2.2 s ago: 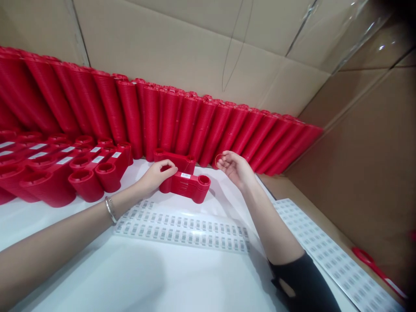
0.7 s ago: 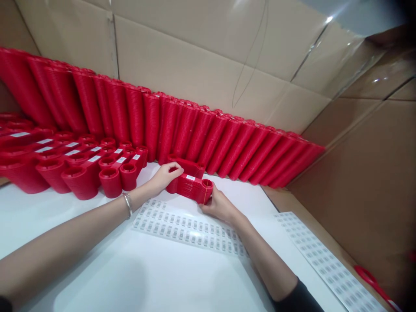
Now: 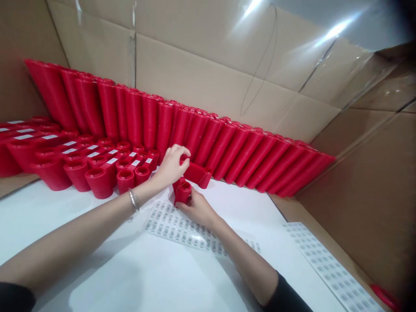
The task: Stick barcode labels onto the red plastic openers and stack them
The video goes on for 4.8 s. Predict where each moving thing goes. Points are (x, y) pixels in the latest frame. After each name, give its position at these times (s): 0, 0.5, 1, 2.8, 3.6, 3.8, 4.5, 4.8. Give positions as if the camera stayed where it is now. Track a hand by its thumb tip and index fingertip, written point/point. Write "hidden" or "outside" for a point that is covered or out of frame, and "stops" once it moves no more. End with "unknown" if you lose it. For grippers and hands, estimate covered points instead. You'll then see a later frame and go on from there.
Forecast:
stack of red plastic openers: (181, 188) (157, 182) (155, 182) (149, 182) (147, 176) stops
bunch of red plastic openers: (197, 172) (197, 172) (197, 172) hidden (191, 182) (190, 182) (190, 182) (198, 180)
short stack of red plastic openers: (196, 179) (196, 179) (196, 179) hidden (189, 191) stops
left hand: (187, 160)/(190, 157) (158, 163)/(161, 158) (157, 177)/(161, 166) (152, 155)/(155, 149) (181, 183)/(185, 174) (180, 184)/(181, 180) (181, 182)/(179, 179) (185, 182)/(185, 180)
right hand: (179, 205)/(178, 195) (158, 185)/(155, 174) (163, 176)/(160, 172) unknown

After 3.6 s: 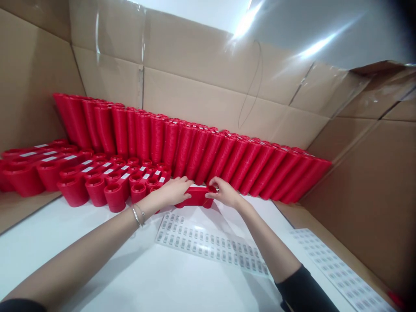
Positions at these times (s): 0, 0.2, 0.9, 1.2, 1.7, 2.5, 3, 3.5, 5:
bunch of red plastic openers: (197, 192) (196, 193) (197, 193) (205, 191) (197, 190) (208, 185) (202, 213) (201, 210) (198, 215)
short stack of red plastic openers: (196, 201) (196, 202) (195, 201) (213, 200) stops
left hand: (189, 194)/(193, 186) (188, 195)/(189, 191) (188, 193)/(187, 191) (194, 193)/(193, 191) (190, 191)/(189, 189) (203, 190)/(203, 176) (210, 184)/(214, 187) (195, 189)/(197, 181) (209, 219)/(201, 224)
right hand: (207, 193)/(208, 186) (208, 189)/(214, 192) (217, 191)/(216, 191) (227, 185)/(220, 182) (206, 184)/(206, 185) (220, 198)/(216, 197) (207, 240)/(200, 241) (211, 238)/(203, 233) (217, 239)/(214, 237)

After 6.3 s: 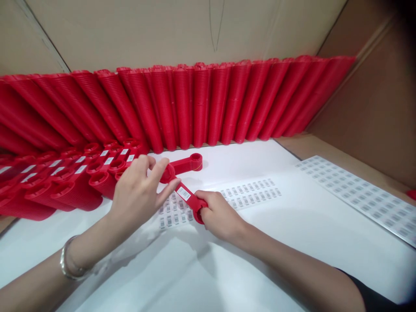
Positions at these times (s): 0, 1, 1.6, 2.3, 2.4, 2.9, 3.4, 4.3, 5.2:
bunch of red plastic openers: (184, 192) (191, 187) (188, 193) (187, 198) (187, 198) (184, 199) (186, 192) (185, 197) (184, 201)
left hand: (177, 182)/(168, 164) (164, 190)/(163, 196) (171, 193)/(168, 200) (185, 190)/(180, 198) (185, 191)/(180, 198) (180, 185)/(163, 175) (158, 182)/(164, 178) (175, 188)/(169, 196) (183, 188)/(179, 196)
right hand: (203, 212)/(200, 215) (210, 202)/(200, 196) (212, 206)/(204, 204) (207, 209)/(197, 208) (206, 209)/(197, 208) (205, 211)/(194, 210) (209, 205)/(197, 203) (209, 209)/(196, 207) (205, 211)/(192, 209)

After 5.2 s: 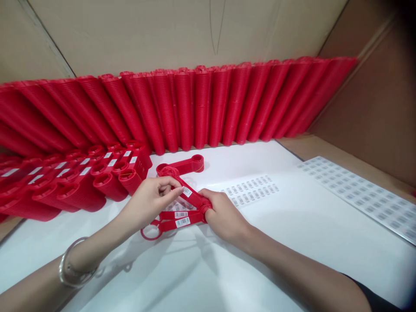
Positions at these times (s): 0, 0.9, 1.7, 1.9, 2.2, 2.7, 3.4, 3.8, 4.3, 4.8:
left hand: (185, 189)/(181, 197) (187, 190)/(183, 198) (183, 193)/(179, 195) (189, 197)/(176, 193) (192, 197)/(178, 186) (177, 179)/(167, 165) (161, 190)/(162, 193) (160, 199)/(163, 200) (160, 197)/(157, 201) (162, 198)/(161, 202)

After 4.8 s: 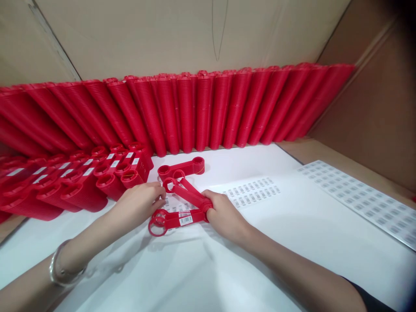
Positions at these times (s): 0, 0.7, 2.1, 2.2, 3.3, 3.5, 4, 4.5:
bunch of red plastic openers: (187, 203) (189, 202) (187, 207) (186, 207) (190, 197) (191, 198) (194, 209) (230, 205)
narrow barcode label sheet: (216, 199) (216, 199) (216, 199) (216, 199) (216, 199) (216, 199) (216, 199) (223, 205)
left hand: (163, 199)/(162, 203) (167, 199)/(162, 206) (184, 200)/(174, 202) (188, 200)/(171, 194) (172, 186)/(170, 179) (176, 192)/(172, 190) (189, 205)/(189, 220) (217, 201)/(216, 199)
right hand: (212, 214)/(200, 210) (213, 212)/(202, 209) (209, 217)/(195, 213) (209, 218)/(195, 214) (217, 208)/(202, 201) (217, 208)/(198, 196) (222, 212)/(203, 204) (260, 205)/(241, 200)

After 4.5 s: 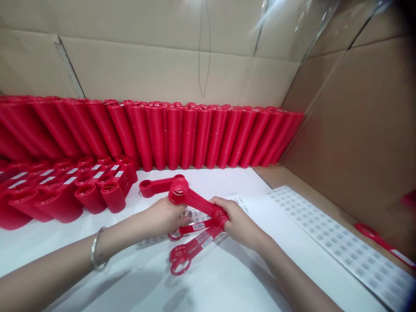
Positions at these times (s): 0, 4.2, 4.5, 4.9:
bunch of red plastic openers: (198, 221) (253, 222) stops
narrow barcode label sheet: (194, 221) (177, 224) (174, 223) (178, 215)
left hand: (188, 217)/(188, 216) (188, 223)/(178, 219) (173, 220)/(160, 221) (156, 213)/(148, 218)
right hand: (223, 222)/(207, 216) (243, 216)/(234, 207) stops

